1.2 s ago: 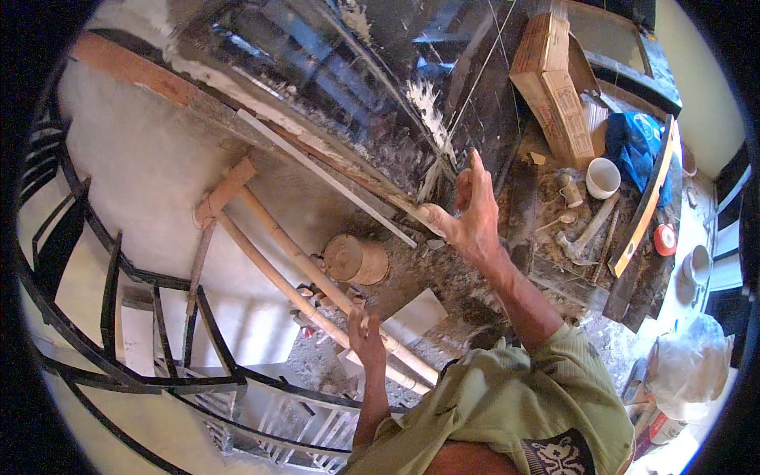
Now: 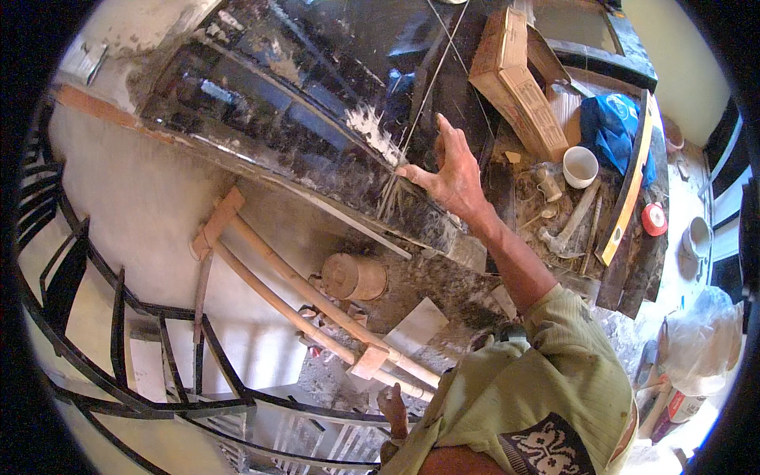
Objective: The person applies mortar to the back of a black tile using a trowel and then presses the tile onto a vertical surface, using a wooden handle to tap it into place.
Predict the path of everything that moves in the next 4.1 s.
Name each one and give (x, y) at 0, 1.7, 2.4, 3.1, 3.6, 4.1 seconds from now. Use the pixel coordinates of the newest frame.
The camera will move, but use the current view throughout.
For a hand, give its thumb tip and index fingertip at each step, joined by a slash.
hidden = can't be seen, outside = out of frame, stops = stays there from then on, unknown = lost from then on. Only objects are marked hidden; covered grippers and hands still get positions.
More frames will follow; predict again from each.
left hand: (397, 384)/(391, 389) (394, 377)/(388, 377) (397, 384)/(391, 384) (413, 392)/(411, 393) (409, 403)/(408, 401) (408, 398)/(410, 399)
right hand: (400, 175)/(441, 118) (538, 264)/(535, 272) (541, 279)/(530, 285) (496, 277)/(501, 262) (435, 301)/(440, 261) (434, 254)/(410, 231)

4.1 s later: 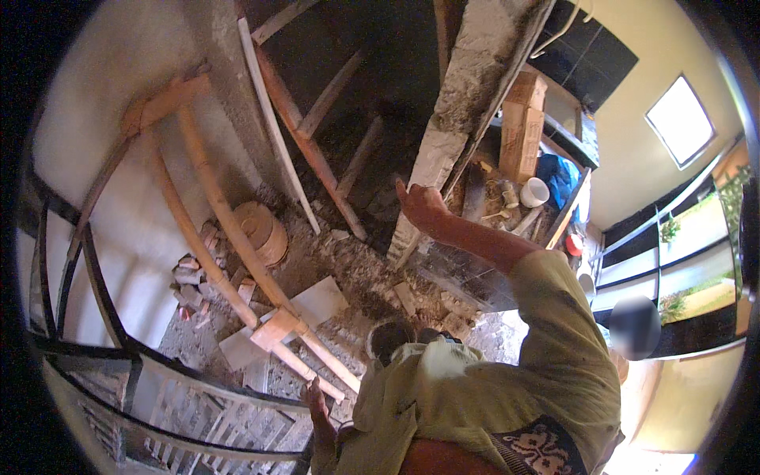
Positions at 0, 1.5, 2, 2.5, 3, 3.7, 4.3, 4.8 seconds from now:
left hand: (318, 378)/(317, 381) (318, 374)/(311, 378) (309, 372)/(302, 375) (293, 379)/(286, 381) (298, 365)/(291, 366) (320, 365)/(316, 368) (338, 410)/(333, 412) (342, 432)/(337, 433)
right hand: (415, 211)/(401, 184) (394, 173)/(387, 147) (352, 170)/(337, 142) (454, 287)/(460, 273) (503, 265)/(506, 260) (487, 297)/(492, 286) (411, 358)/(410, 349) (397, 355)/(404, 352)

